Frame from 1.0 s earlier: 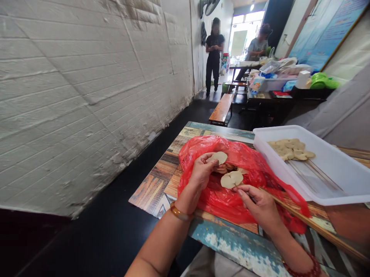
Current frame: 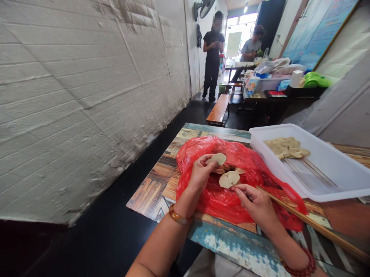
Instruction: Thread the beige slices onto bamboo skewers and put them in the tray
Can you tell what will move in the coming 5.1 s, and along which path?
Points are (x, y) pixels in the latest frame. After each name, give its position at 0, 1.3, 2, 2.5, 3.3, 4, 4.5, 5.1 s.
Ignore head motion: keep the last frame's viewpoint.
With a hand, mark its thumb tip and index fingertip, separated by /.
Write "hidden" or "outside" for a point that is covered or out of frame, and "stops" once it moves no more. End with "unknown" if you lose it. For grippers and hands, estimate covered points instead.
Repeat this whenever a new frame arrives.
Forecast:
round beige slice: (219, 159) (226, 166) (220, 163) (216, 162) (218, 162) stops
left hand: (219, 162)/(217, 157) (225, 169)/(225, 159) (219, 162)/(219, 161) (216, 161)/(214, 160) (217, 164)/(217, 163) (218, 165)/(218, 164) (221, 167)/(220, 166) (219, 163)/(218, 163)

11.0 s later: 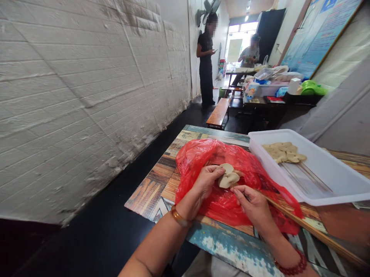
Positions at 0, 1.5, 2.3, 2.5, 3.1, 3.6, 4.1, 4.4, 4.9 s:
bamboo skewer with beige slices: (230, 182) (248, 175) (250, 175) (250, 176) (249, 176) (242, 181) (238, 184) (232, 187) (230, 186)
round beige slice: (227, 169) (243, 165) (246, 164) (246, 165) (245, 165) (237, 168) (231, 173) (226, 176) (224, 176)
oval beige slice: hidden hidden hidden hidden (219, 165) (220, 168) (215, 161) (215, 159) (214, 158)
left hand: (226, 170)/(228, 172) (234, 189)/(237, 181) (223, 169)/(220, 171) (221, 168)/(219, 171) (217, 158)/(218, 162) (224, 167)/(224, 167) (217, 163)/(212, 162) (216, 161)/(214, 158) (215, 161)/(213, 157)
right hand: (235, 190)/(232, 194) (252, 181)/(249, 185) (254, 182)/(252, 188) (254, 182)/(251, 187) (253, 182)/(251, 187) (247, 185)/(244, 190) (242, 189)/(239, 195) (236, 193)/(233, 198) (234, 192)/(231, 198)

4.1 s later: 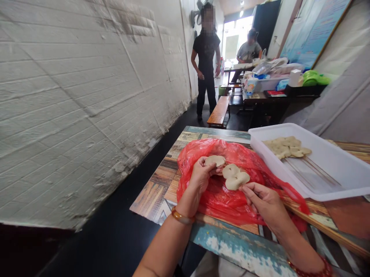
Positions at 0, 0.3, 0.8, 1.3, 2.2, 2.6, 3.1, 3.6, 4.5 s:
bamboo skewer with beige slices: (238, 182) (233, 186) stops
right hand: (243, 187)/(241, 193) (237, 191)/(235, 197) (235, 191)/(233, 197) (234, 191)/(233, 196) (235, 189)/(234, 194) (235, 190)/(234, 194) (237, 190)/(234, 192) stops

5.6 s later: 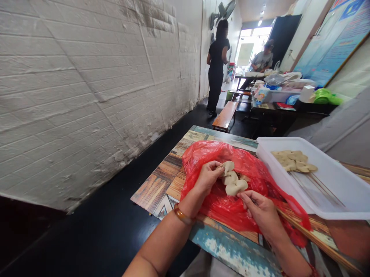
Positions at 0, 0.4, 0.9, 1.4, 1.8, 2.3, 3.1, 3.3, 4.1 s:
bamboo skewer with beige slices: (237, 189) (238, 187) (232, 185) (232, 185) (233, 185) (238, 182) (240, 181) (242, 179) (235, 175)
round beige slice: (231, 178) (232, 177) (227, 174) (228, 174) (229, 174) (233, 172) (235, 171) (237, 168) (229, 166)
oval beige slice: (228, 167) (230, 165) (222, 163) (223, 164) (225, 165) (229, 164) (232, 162) (235, 160) (226, 157)
left hand: (228, 169)/(225, 170) (228, 166)/(230, 167) (223, 164)/(225, 165) (227, 166)/(226, 168) (228, 167)/(227, 169) (231, 173)/(229, 164) (231, 167)/(221, 157) (229, 165)/(227, 164) (236, 170)/(236, 169)
right hand: (240, 194)/(239, 200) (243, 193)/(241, 200) (240, 196)/(237, 198) (240, 195)/(237, 202) (240, 194)/(238, 201) (247, 193)/(242, 195) (247, 192)/(243, 195) (249, 189)/(245, 193) (241, 192)/(237, 196)

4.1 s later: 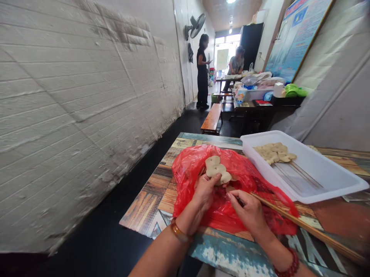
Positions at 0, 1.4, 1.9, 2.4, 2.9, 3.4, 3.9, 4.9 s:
bamboo skewer with beige slices: (223, 178) (226, 182) (222, 186) (223, 186) (220, 189) (219, 188) (220, 187) (224, 182)
round beige slice: (217, 170) (218, 170) (216, 173) (219, 174) (214, 177) (215, 177) (217, 177) (220, 173)
oval beige slice: (213, 162) (214, 160) (208, 165) (210, 164) (206, 167) (209, 168) (211, 168) (215, 164)
left hand: (222, 174)/(223, 172) (227, 180)/(229, 179) (214, 170)/(216, 170) (216, 173)/(219, 174) (207, 167)/(208, 164) (209, 169)/(211, 170) (211, 170)/(212, 169) (222, 177)/(219, 167)

